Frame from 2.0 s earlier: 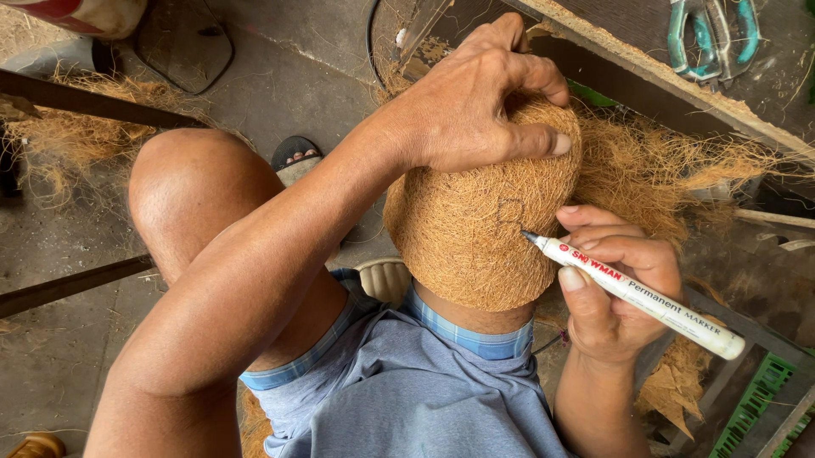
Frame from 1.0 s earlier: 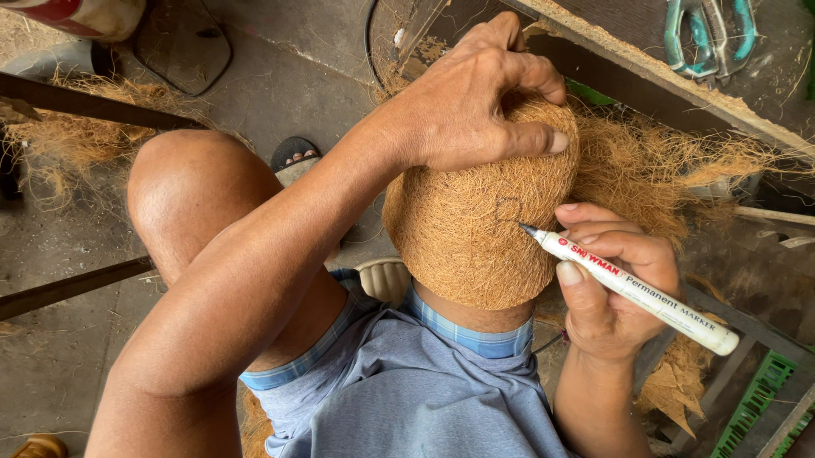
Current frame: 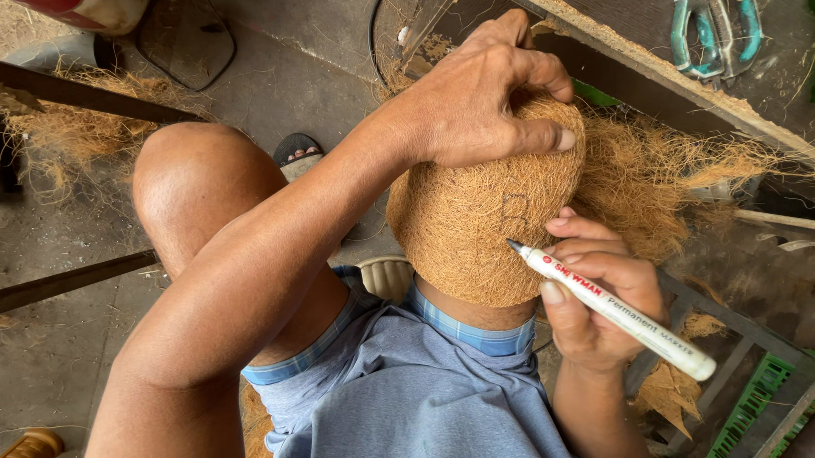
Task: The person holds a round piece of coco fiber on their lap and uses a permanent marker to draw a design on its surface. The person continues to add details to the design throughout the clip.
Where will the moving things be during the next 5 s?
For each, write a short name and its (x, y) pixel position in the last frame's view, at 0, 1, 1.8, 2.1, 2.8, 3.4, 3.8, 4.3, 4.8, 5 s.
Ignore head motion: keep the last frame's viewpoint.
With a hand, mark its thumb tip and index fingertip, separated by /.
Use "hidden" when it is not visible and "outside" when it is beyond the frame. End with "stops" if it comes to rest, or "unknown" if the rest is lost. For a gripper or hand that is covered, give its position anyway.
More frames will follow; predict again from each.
white permanent marker: (611, 307) (600, 303) (603, 306) (612, 309) (601, 303) (608, 303) (613, 302) (622, 301) (634, 296) (629, 298)
right hand: (552, 283)/(571, 263) (541, 279)/(568, 260) (544, 281)/(567, 262) (550, 283)/(575, 264) (543, 279)/(568, 262) (551, 276)/(575, 262) (557, 276)/(580, 262) (565, 273)/(588, 259) (577, 270)/(598, 252) (571, 274)/(592, 259)

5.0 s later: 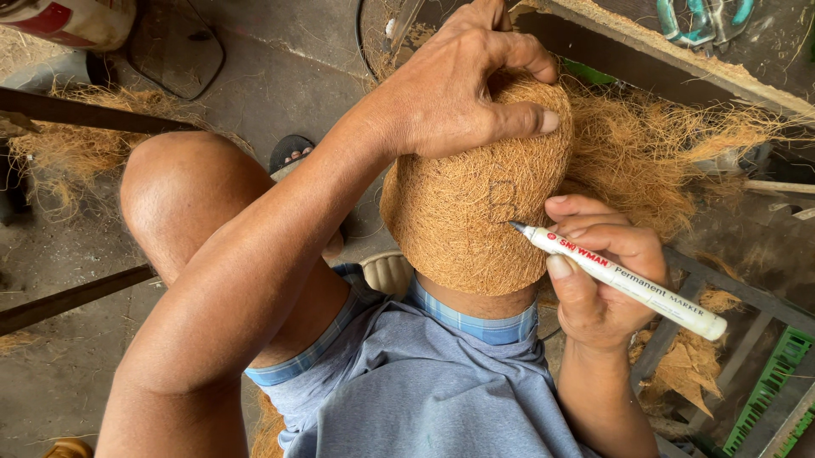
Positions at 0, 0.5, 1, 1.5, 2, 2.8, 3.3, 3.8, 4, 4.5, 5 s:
white permanent marker: (619, 277) (621, 276) (651, 225) (658, 252) (579, 300) (572, 297) (578, 295) (589, 292) (589, 292) (587, 293) (663, 255)
left hand: (551, 129)/(548, 80) (552, 127)/(551, 78) (542, 129)/(553, 78) (530, 110)/(538, 69) (540, 116)/(541, 81) (542, 119)/(540, 83) (541, 118)/(541, 84) (542, 121)/(544, 82) (542, 121)/(544, 84) (543, 121)/(544, 83) (542, 88)/(530, 53)
right hand: (559, 257)/(580, 241) (562, 254)/(582, 237) (650, 224)/(636, 203) (631, 252)/(622, 225) (524, 275)/(543, 254) (516, 274)/(539, 255) (523, 270)/(543, 251) (535, 265)/(556, 247) (535, 267)/(555, 248) (529, 268)/(547, 252) (634, 233)/(651, 218)

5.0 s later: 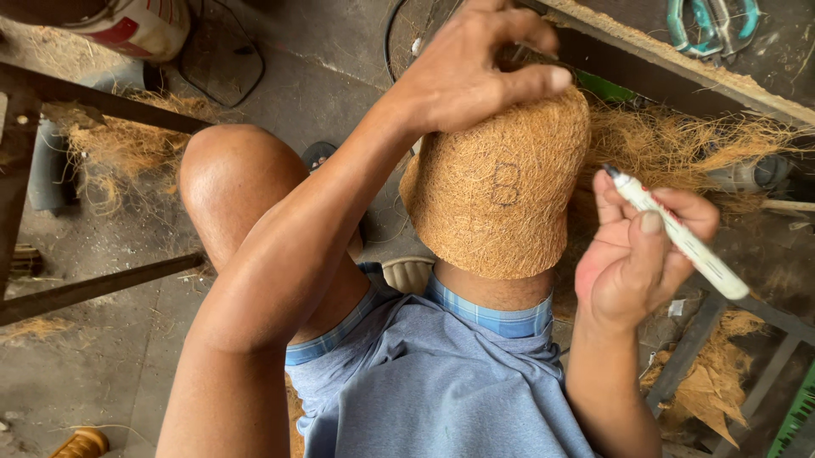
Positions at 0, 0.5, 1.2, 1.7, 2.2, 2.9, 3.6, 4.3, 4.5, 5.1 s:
white permanent marker: (675, 232) (659, 252) (656, 258) (642, 254) (639, 253) (636, 250) stops
round coco fiber pot: (497, 174) (500, 175) (516, 171) stops
left hand: (563, 78)/(552, 54) (525, 88)/(520, 69) (552, 89)/(546, 68) (554, 93)/(544, 69) (553, 92)/(541, 72) (555, 91)/(537, 83) stops
right hand: (647, 212)/(663, 199) (618, 235)/(629, 216) (599, 234)/(622, 211) (587, 220)/(606, 208) (581, 220)/(601, 207) stops

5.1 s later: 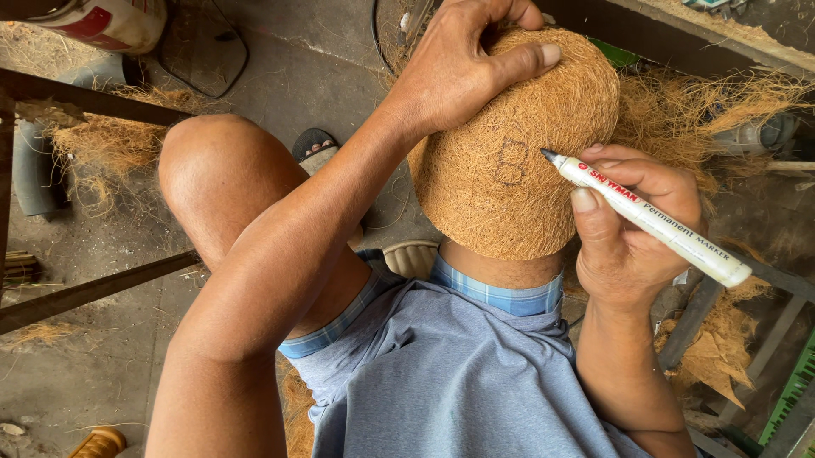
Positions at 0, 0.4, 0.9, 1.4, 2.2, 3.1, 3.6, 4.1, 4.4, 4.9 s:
white permanent marker: (647, 215) (646, 215) (645, 214) (645, 217) (648, 220) (643, 233) (638, 235) (637, 235) (647, 233) (644, 216)
right hand: (586, 188)/(605, 170) (584, 189)/(608, 169) (584, 186)/(608, 170) (582, 188)/(603, 174) (586, 193)/(608, 176) (575, 207)/(589, 188) (572, 212)/(590, 196) (571, 213)/(588, 200) (585, 210)/(606, 186) (583, 191)/(606, 172)

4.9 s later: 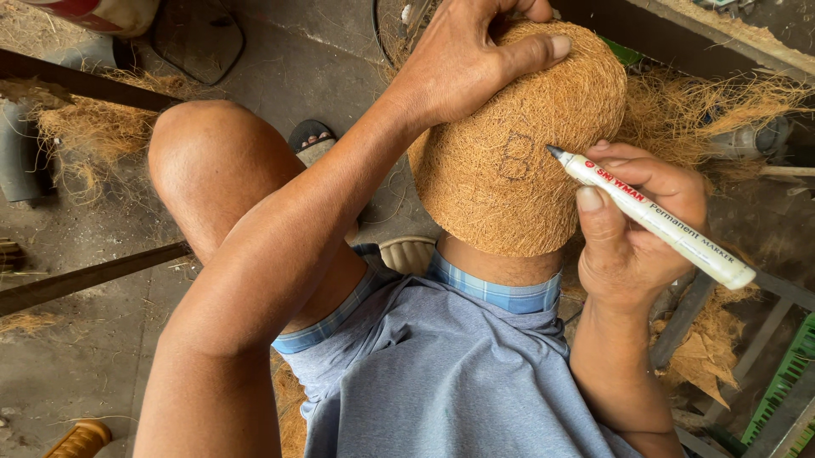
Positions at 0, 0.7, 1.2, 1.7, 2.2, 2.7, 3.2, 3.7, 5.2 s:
white permanent marker: (652, 214) (653, 214) (654, 215) (655, 234) (645, 238) (646, 239) (686, 215) (673, 201) (671, 209)
left hand: (560, 46)/(531, 41) (565, 46)/(539, 38) (565, 47)/(539, 41) (566, 45)/(541, 40) (562, 47)/(539, 39) (563, 45)/(543, 39) (568, 45)/(550, 30) (566, 48)/(549, 28) (558, 43)/(541, 38)
right hand: (591, 187)/(614, 168) (591, 187)/(616, 168) (593, 185)/(613, 170) (590, 210)/(608, 187) (580, 215)/(587, 202) (582, 214)/(596, 199) (621, 186)/(644, 170) (607, 170)/(633, 160) (605, 180)/(633, 165)

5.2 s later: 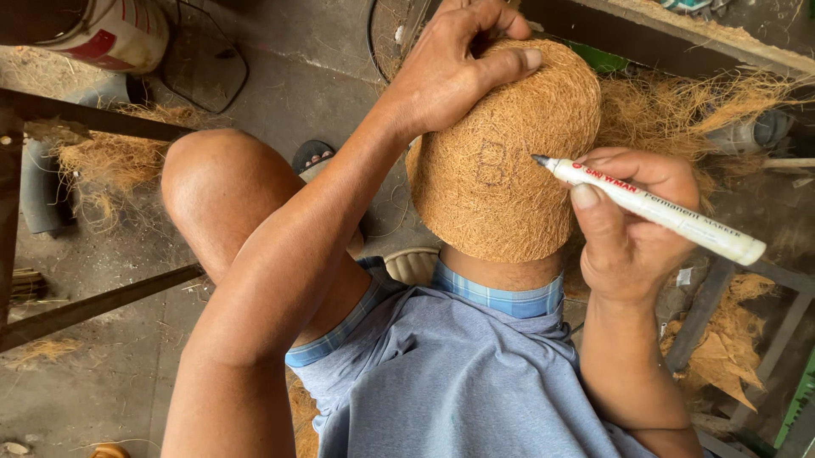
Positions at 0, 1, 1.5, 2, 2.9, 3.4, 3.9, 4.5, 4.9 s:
white permanent marker: (649, 206) (631, 191) (634, 193) (637, 193) (646, 196) (652, 197) stops
left hand: (533, 58)/(518, 54) (532, 58)/(516, 54) (533, 61)/(521, 48) (532, 62)/(522, 46) (534, 62)/(523, 46) (537, 61)/(528, 47) (537, 60)/(528, 46) (537, 63)/(528, 40) (537, 62)/(524, 47)
right hand: (585, 182)/(611, 166) (568, 172)/(590, 155) (568, 172)/(592, 155) (573, 172)/(595, 155) (585, 175)/(605, 159) (589, 177)/(607, 161) (587, 175)/(609, 161) stops

